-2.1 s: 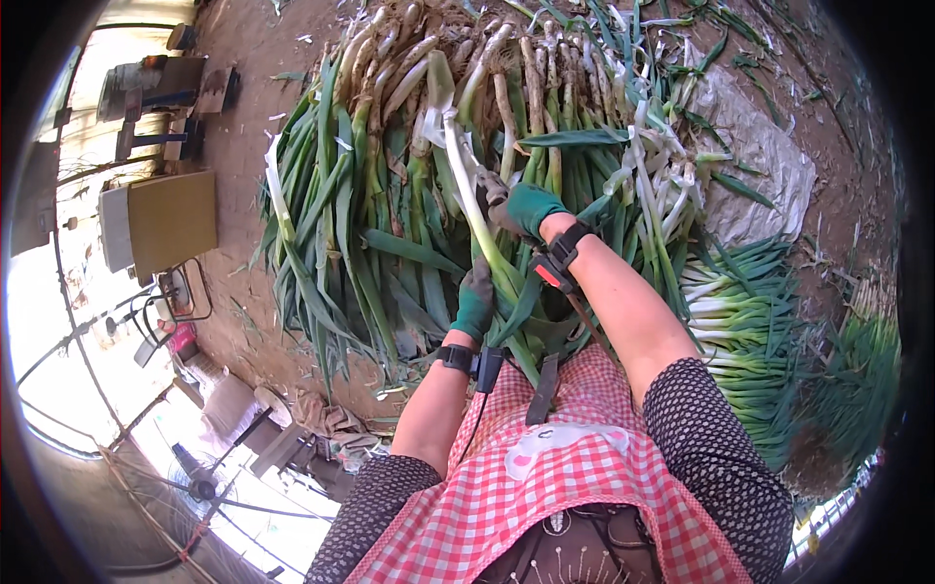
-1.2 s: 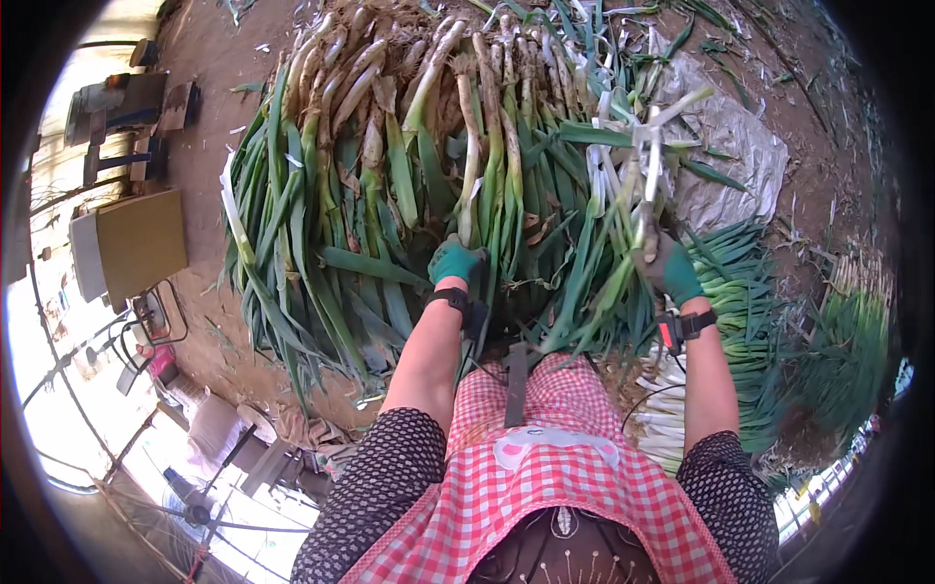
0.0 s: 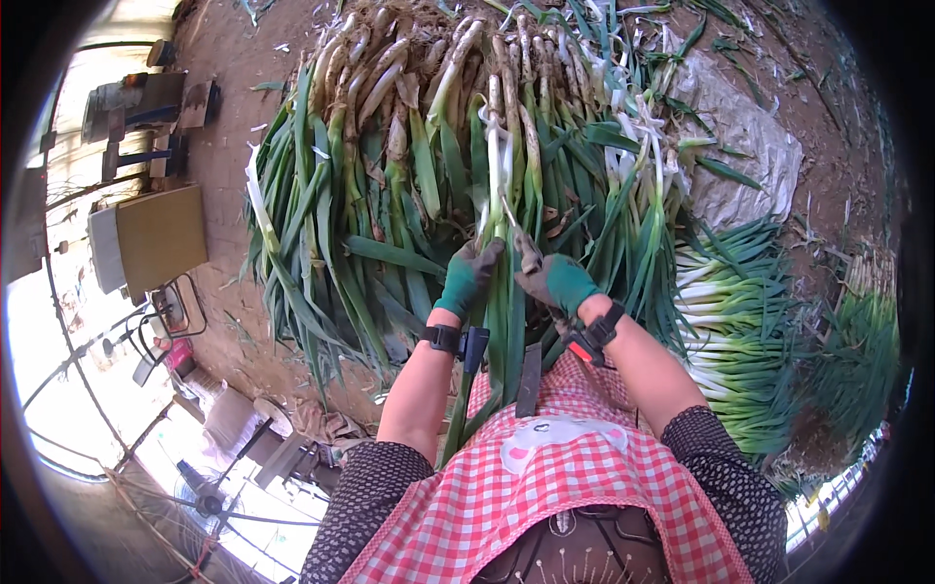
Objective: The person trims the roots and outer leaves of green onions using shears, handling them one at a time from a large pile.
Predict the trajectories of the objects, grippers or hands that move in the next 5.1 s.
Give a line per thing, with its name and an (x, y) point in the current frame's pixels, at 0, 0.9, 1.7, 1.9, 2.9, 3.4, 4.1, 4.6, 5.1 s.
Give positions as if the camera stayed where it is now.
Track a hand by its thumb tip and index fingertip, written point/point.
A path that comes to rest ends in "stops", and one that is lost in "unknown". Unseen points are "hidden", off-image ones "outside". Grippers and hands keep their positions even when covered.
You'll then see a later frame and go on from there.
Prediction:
metal trimming tool: (524, 245) (501, 172) (690, 177) (740, 195) (546, 224) (522, 240) (506, 165) (581, 182) (722, 253)
green onion: (498, 226) (490, 238) (654, 211) (723, 216) (650, 202) (650, 202) (650, 202) (650, 202) hidden
green onion: (516, 158) (516, 158) (516, 158) (508, 162) (492, 173) (495, 234) (490, 262) (580, 280) (696, 299)
left hand: (495, 239)/(495, 235) (488, 258)/(490, 255) (568, 253)/(573, 243) (511, 208)/(483, 188) (506, 223)/(490, 215) (481, 246)/(486, 248) (466, 265)/(485, 270) (549, 287)/(550, 286) (554, 250)/(535, 234)
right hand: (515, 270)/(534, 271) (498, 187)/(514, 187) (660, 198)/(661, 179) (713, 205)/(719, 194) (542, 236)/(548, 233) (525, 261)/(532, 259) (501, 177)/(515, 179) (563, 220)/(559, 213) (691, 255)/(703, 241)

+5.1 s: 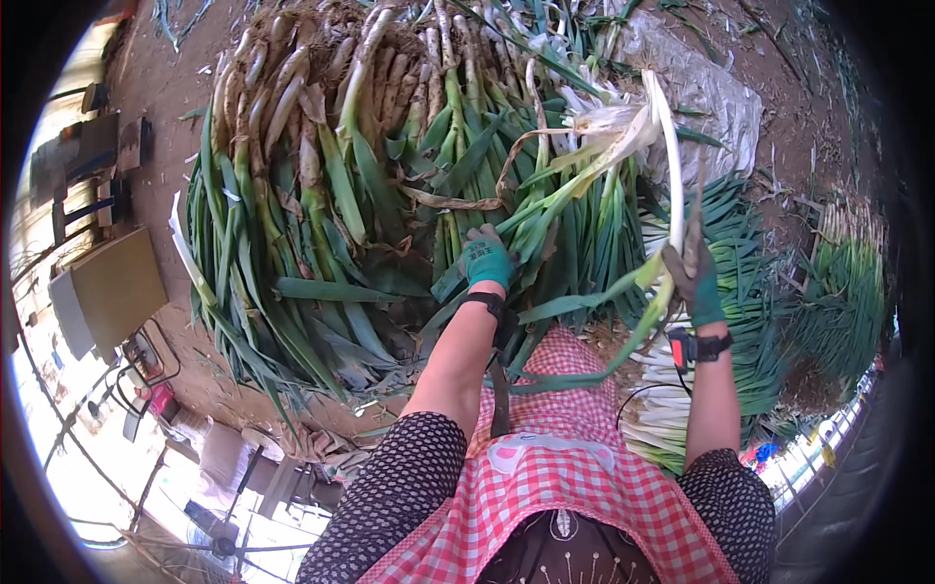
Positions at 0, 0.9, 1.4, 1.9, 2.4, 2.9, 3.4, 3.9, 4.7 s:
metal trimming tool: (694, 234) (566, 214) (557, 240) (492, 349) (454, 332) (442, 310) (434, 277) (427, 252) (569, 251)
green onion: (668, 280) (606, 190) (606, 190) (606, 190) (606, 190) (606, 190) (606, 190) (606, 190) hidden
thin green onion: hidden (522, 203) (416, 261) (428, 277) (427, 297) (406, 306) (414, 315) (401, 308) (576, 241)
bunch of unpeeled green onions: (234, 172) (234, 172) (234, 172) (234, 172) (234, 172) (234, 172) (234, 172) (234, 172) (222, 227)
left hand: (503, 249)/(480, 234) (534, 232)/(541, 219) (440, 323)/(443, 313) (414, 352)/(422, 338) (418, 355)/(428, 339) (417, 375)/(412, 344) (401, 392)/(410, 365) (386, 385)/(396, 362) (250, 270)/(227, 252)
right hand: (659, 240)/(671, 221) (550, 232)/(535, 233) (550, 272)/(560, 268) (486, 370)/(479, 381) (441, 355)/(466, 351) (432, 331)/(456, 316) (430, 286)/(445, 280) (416, 275)/(437, 266) (548, 267)/(570, 235)

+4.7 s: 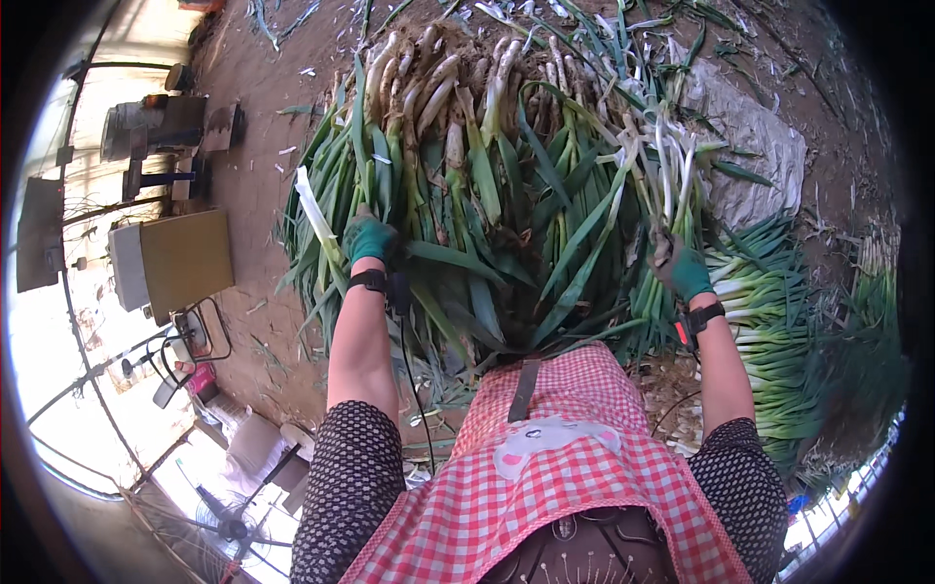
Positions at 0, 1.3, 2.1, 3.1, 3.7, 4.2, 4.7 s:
metal trimming tool: (662, 245) (528, 242) (542, 258) (556, 284) (550, 208) (542, 186) (548, 188)
thin green onion: (662, 248) (684, 211) stops
loose onion leaf with white end: (326, 237) (446, 304) (462, 288) (496, 297) (505, 315) hidden hidden
thick green onion: (492, 128) (477, 179) (493, 201) (510, 208) (527, 228) (529, 243) (524, 243)
left hand: (385, 225)/(363, 207) (489, 242)/(466, 217) (487, 222)/(485, 201) (516, 255)/(501, 239) (527, 254)/(529, 240) (524, 269)/(527, 259) (509, 283)/(522, 274)
right hand: (647, 256)/(662, 234) (528, 265)/(549, 262) (540, 268)/(554, 270) (561, 290)/(570, 295) (549, 226)/(561, 232) (533, 206)/(543, 207) (530, 195)/(542, 220)

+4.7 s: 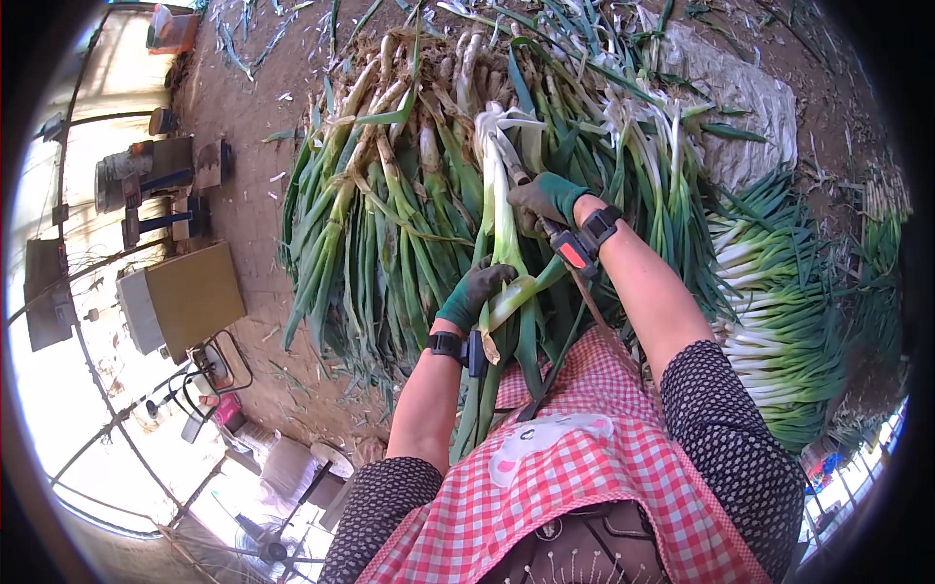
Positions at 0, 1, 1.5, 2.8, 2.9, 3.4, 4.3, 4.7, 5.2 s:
metal trimming tool: (520, 178) (528, 167) (678, 158) (497, 177) (488, 173) (663, 204) (532, 265) (532, 246) (528, 218)
thick green onion: (505, 238) (518, 231) (677, 208) (654, 189) (654, 189) hidden hidden hidden hidden
green onion: hidden (461, 173) (461, 180) (497, 244) (490, 250) (658, 239) (644, 205) stops
green onion: hidden hidden hidden hidden hidden (332, 202) (491, 227) (507, 228) (509, 244)
left hand: (498, 281)/(510, 270) (524, 272)/(520, 265) (501, 202)/(488, 198) (510, 271)/(509, 258) (507, 275)/(504, 261) (345, 219)/(318, 202) (488, 244)/(487, 247) (507, 250)/(491, 226) (500, 259)/(500, 242)
right hand: (503, 189)/(519, 212) (510, 178)/(527, 196) (660, 169)/(664, 156) (491, 190)/(509, 188) (483, 191)/(499, 188) (643, 210)/(654, 196) (531, 299)/(544, 297) (533, 273)/(543, 272) (524, 227)/(536, 226)

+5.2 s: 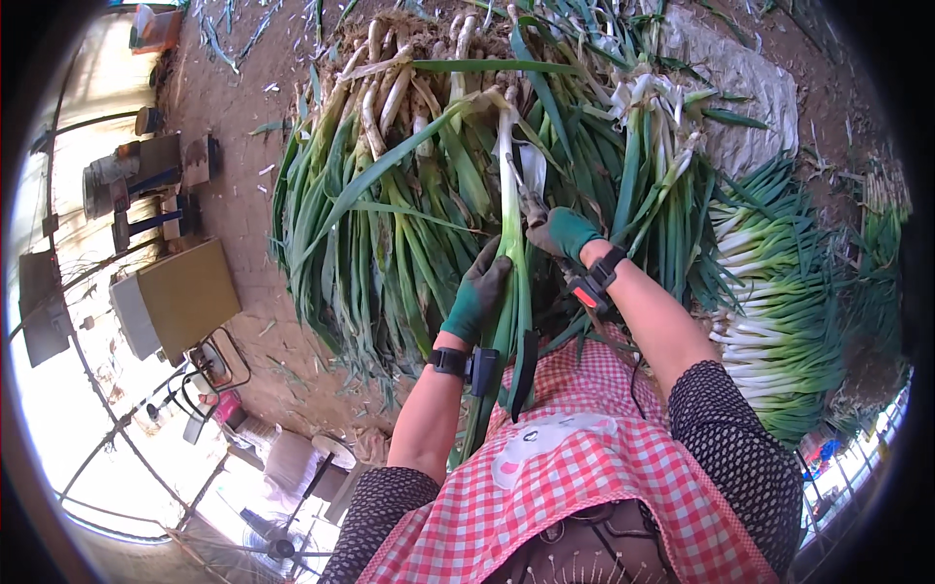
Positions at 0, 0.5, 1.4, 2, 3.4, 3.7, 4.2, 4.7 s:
metal trimming tool: (532, 209) (529, 192) (591, 231) (468, 225) (692, 176) (599, 194) (499, 249) (498, 249)
green onion: (511, 237) (516, 238) (669, 181) (669, 181) hidden hidden hidden hidden
green onion: (389, 178) (389, 178) (459, 182) (438, 228) (670, 218) (641, 214) stops
thick green onion: hidden hidden hidden (360, 167) (359, 176) (361, 191) (456, 207) (464, 210)
left hand: (502, 255)/(502, 235) (515, 262)/(511, 240) (474, 226)/(456, 214) (458, 250)/(467, 252) (358, 204)/(331, 199) (381, 219)/(360, 211) (468, 239)/(470, 235) (477, 247)/(481, 246)
right hand: (527, 218)/(540, 217) (522, 217)/(541, 212) (599, 253)/(607, 237) (472, 234)/(492, 236) (668, 182)/(681, 176) (595, 223)/(613, 213) (496, 277)/(517, 271) (501, 271)/(520, 263)

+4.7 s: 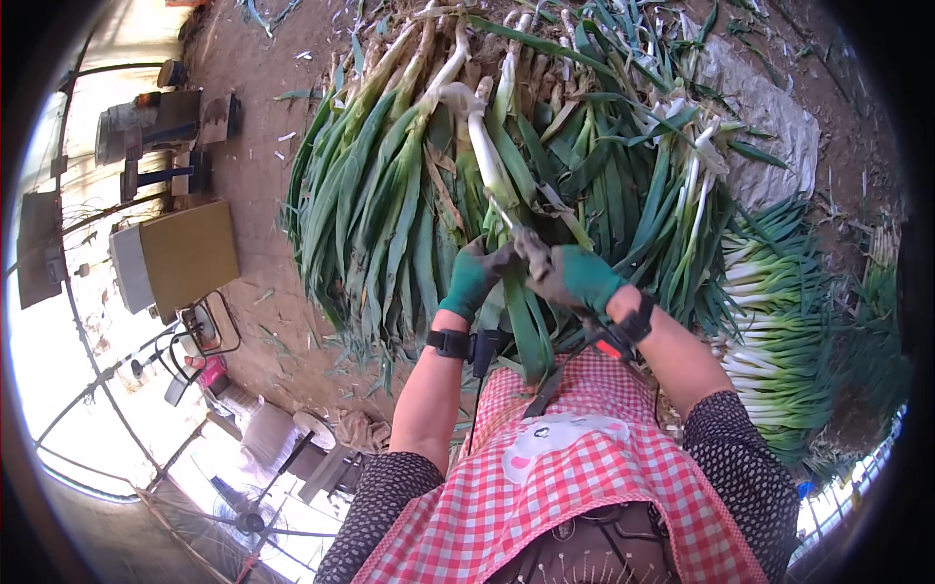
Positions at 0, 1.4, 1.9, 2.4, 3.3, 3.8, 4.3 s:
metal trimming tool: (527, 245) (530, 162) (703, 201) (611, 232) (541, 283) (523, 185) (518, 150)
thick green onion: (503, 201) (524, 212) (691, 245) (707, 238) stops
green onion: (415, 134) (415, 134) (391, 145) (473, 171) (503, 214) (515, 237) (498, 253)
left hand: (508, 241)/(509, 240) (531, 261)/(528, 257) (398, 182)/(384, 168) (450, 203)/(433, 200) (503, 236)/(505, 239) (520, 259)/(519, 259) (481, 273)/(505, 273)
right hand: (529, 267)/(546, 262) (503, 194)/(517, 190) (680, 212)/(694, 197) (596, 250)/(611, 241) (538, 304)/(554, 308) (516, 202)/(529, 208) (507, 166)/(515, 172)

